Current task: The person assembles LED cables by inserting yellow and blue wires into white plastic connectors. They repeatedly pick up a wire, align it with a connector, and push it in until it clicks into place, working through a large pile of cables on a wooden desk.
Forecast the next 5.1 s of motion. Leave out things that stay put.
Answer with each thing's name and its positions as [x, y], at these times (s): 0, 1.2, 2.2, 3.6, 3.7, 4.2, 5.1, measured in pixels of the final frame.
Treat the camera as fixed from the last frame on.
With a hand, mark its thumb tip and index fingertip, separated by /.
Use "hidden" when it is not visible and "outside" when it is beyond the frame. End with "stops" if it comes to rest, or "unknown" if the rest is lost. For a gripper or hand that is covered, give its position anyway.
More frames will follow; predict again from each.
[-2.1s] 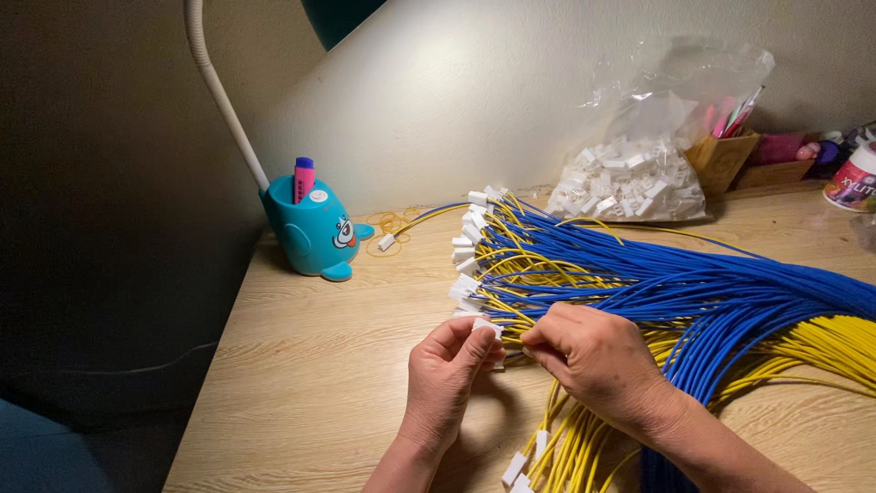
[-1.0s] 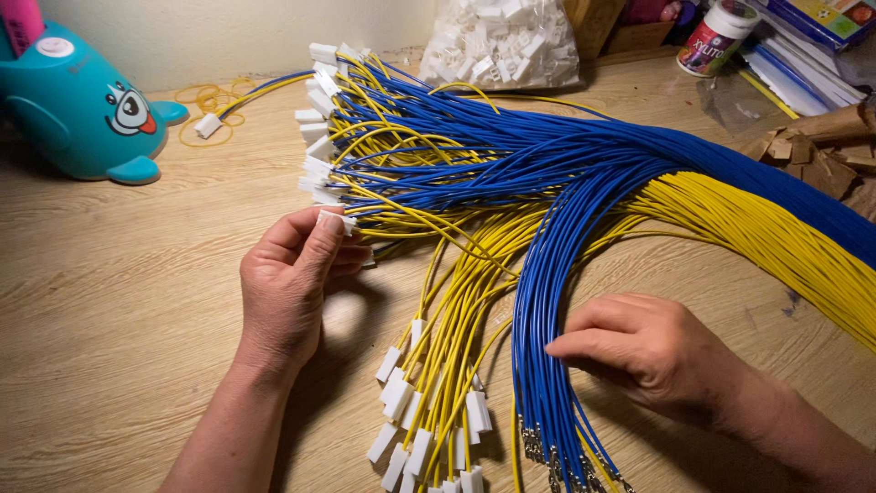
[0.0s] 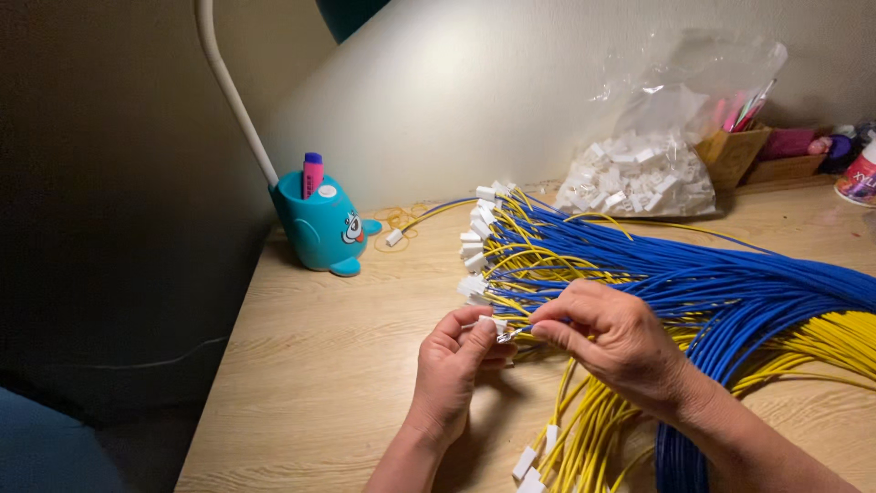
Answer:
white connector with yellow wire: [494, 326] [493, 325] [492, 325] [486, 321] [492, 330] [465, 351] [465, 351]
left hand: [491, 323]/[492, 314] [488, 327]/[491, 317] [487, 326]/[490, 316] [481, 321]/[476, 304] [478, 314]/[473, 300] unknown
right hand: [538, 329]/[534, 326] [541, 322]/[545, 324] [539, 325]/[546, 326] [619, 467]/[599, 436] [686, 480]/outside unknown

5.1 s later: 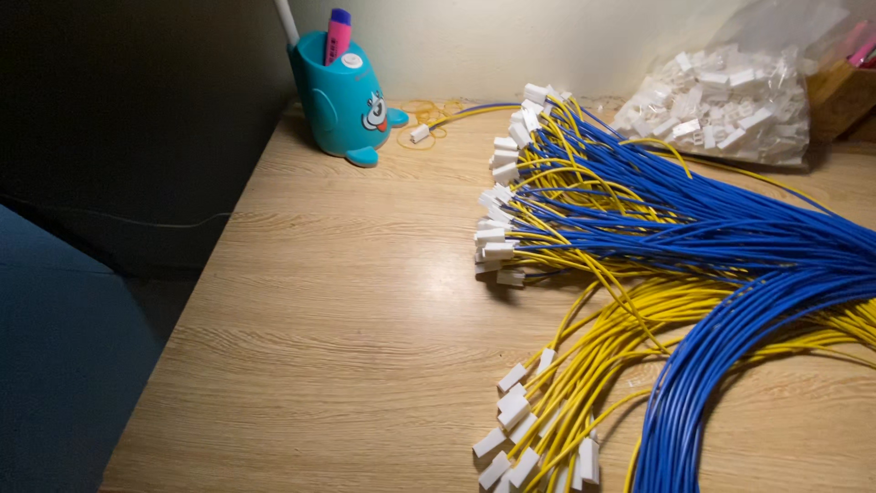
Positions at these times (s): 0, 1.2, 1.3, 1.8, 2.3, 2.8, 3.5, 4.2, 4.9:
white connector with yellow wire: [546, 360] [546, 360] [546, 360] [546, 360] [546, 360] [546, 358] [540, 288] [523, 297] [504, 292]
blue wire with metal terminal: hidden hidden hidden hidden hidden hidden hidden [648, 409] [539, 289]

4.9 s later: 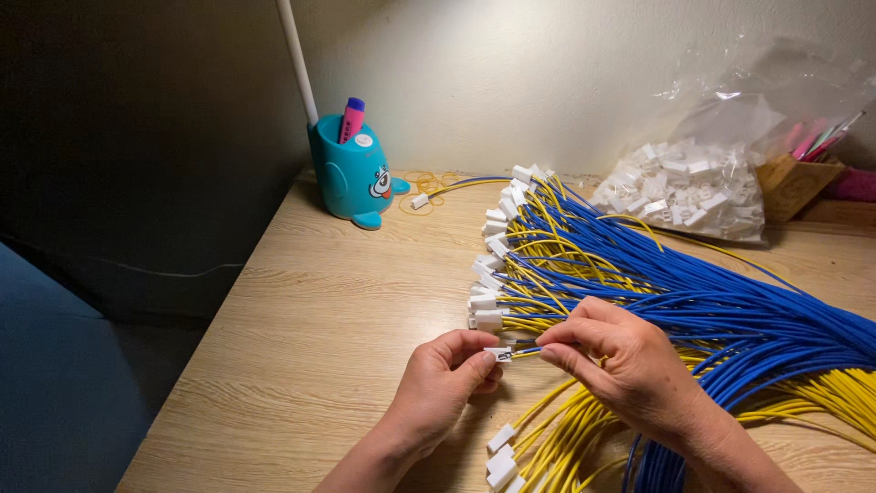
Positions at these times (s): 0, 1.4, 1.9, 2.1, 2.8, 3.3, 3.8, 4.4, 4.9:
white connector with yellow wire: [498, 355] [512, 356] [515, 358] [514, 360] [501, 345] [503, 338] [503, 338] hidden hidden
blue wire with metal terminal: [531, 351] [543, 350] [532, 358] [529, 359] [539, 335] [541, 332] hidden hidden hidden
white connector with yellow wire: hidden hidden hidden hidden hidden [513, 369] [497, 355] stops
blue wire with metal terminal: hidden hidden hidden hidden hidden hidden outside [581, 379] [540, 360]
left hand: [494, 356]/[498, 347] [501, 360]/[505, 352] [508, 362]/[511, 355] [510, 363]/[512, 355] [501, 342]/[488, 348] [512, 365]/[513, 378] [494, 359]/[509, 349] stops
right hand: [544, 353]/[541, 348] [555, 346]/[559, 351] [539, 356]/[544, 361] [535, 359]/[538, 362] [528, 410]/[544, 417] [549, 369]/[553, 370] outside [598, 377]/[576, 371] [545, 362]/[546, 359]

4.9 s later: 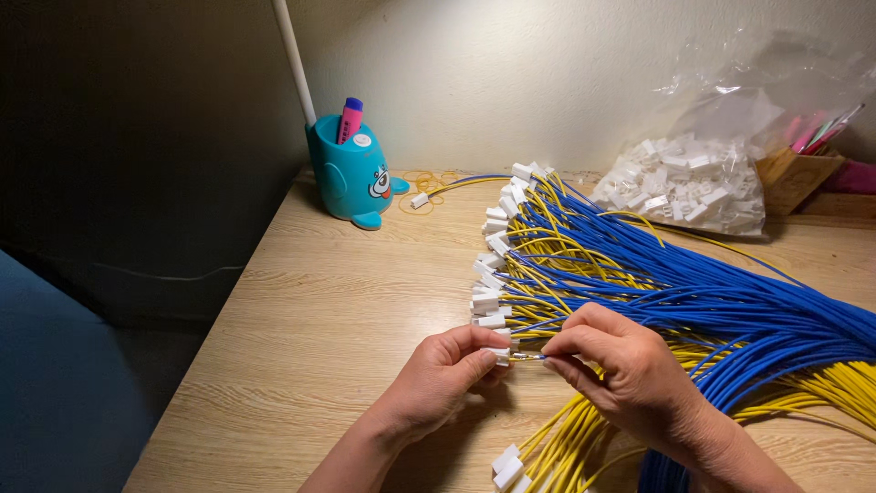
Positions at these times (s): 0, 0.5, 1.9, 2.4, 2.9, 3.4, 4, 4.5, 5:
blue wire with metal terminal: [542, 357] [538, 357] [532, 357] [540, 338] [529, 351] [530, 352] [529, 352] [530, 348] [532, 336]
right hand: [547, 360]/[548, 357] [544, 357]/[546, 357] [537, 354]/[545, 362] [552, 342]/[548, 336] [544, 357]/[537, 352] [541, 356]/[535, 352] [542, 354]/[539, 360] [542, 349]/[542, 353] [545, 347]/[543, 350]

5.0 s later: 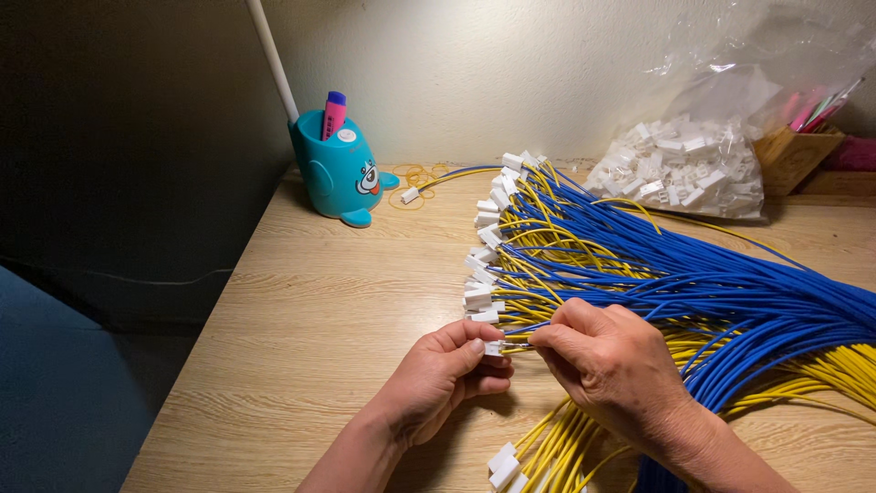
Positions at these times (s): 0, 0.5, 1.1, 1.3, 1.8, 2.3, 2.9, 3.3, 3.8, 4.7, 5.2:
white connector with yellow wire: [493, 348] [503, 355] [494, 325] [492, 331] hidden hidden hidden hidden hidden hidden hidden
blue wire with metal terminal: [524, 331] [521, 352] [532, 314] [528, 324] hidden hidden hidden hidden hidden hidden hidden
blue wire with metal terminal: hidden hidden hidden hidden hidden hidden [643, 485] [610, 393] [530, 342] [525, 343] [515, 347]
left hand: [487, 341]/[498, 340] [497, 349]/[511, 345] [486, 327]/[487, 323] [483, 325]/[478, 328] [485, 336]/[506, 352] [488, 338]/[497, 345] [491, 339]/[501, 341] [488, 337]/[499, 328] [481, 333]/[490, 328] [483, 332]/[492, 328] [496, 341]/[500, 336]
right hand: [538, 342]/[536, 346] [525, 353]/[533, 361] [508, 413]/[515, 411] [531, 434]/[532, 434] [538, 357]/[540, 357] [634, 489]/[624, 481] outside [638, 393]/[605, 383] [540, 347]/[544, 342] [537, 341]/[543, 344] [517, 349]/[521, 350]

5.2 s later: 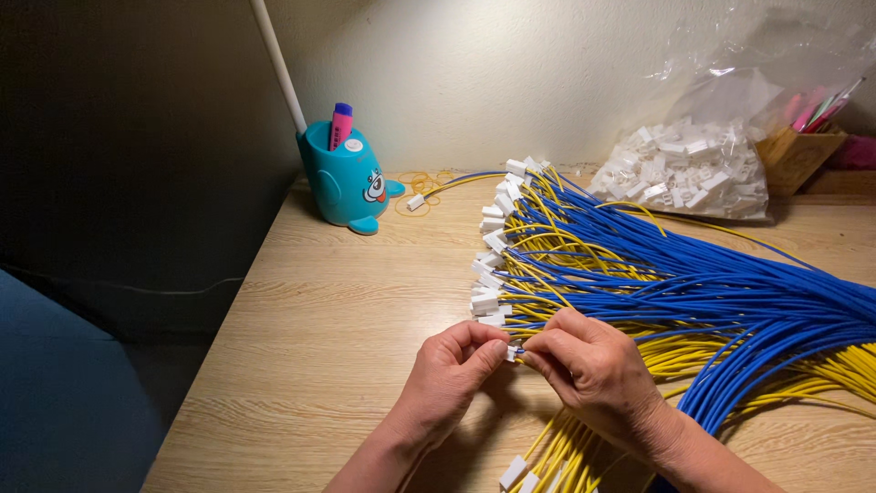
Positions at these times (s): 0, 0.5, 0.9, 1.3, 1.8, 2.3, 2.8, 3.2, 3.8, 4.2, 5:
white connector with yellow wire: [511, 353] [499, 336] hidden hidden hidden hidden hidden hidden hidden hidden hidden
blue wire with metal terminal: [523, 352] [537, 339] hidden hidden hidden hidden hidden hidden hidden hidden hidden
white connector with yellow wire: hidden [514, 468] [520, 396] [511, 370] [503, 366] stops
blue wire with metal terminal: hidden hidden hidden hidden hidden hidden hidden [669, 485] [630, 464] [550, 355] [556, 365]
left hand: [504, 346]/[508, 341] [483, 325]/[499, 320] [509, 362]/[517, 366] [507, 367]/[513, 351] [507, 381]/[512, 352] [503, 375]/[510, 351] stops
right hand: [525, 354]/[529, 354] [539, 434]/[539, 437] [546, 387]/[554, 387] [549, 367]/[552, 366] [547, 367]/[553, 371] [647, 481]/[637, 474] outside outside [649, 449]/[635, 440] [564, 356]/[561, 347] [575, 374]/[576, 375]

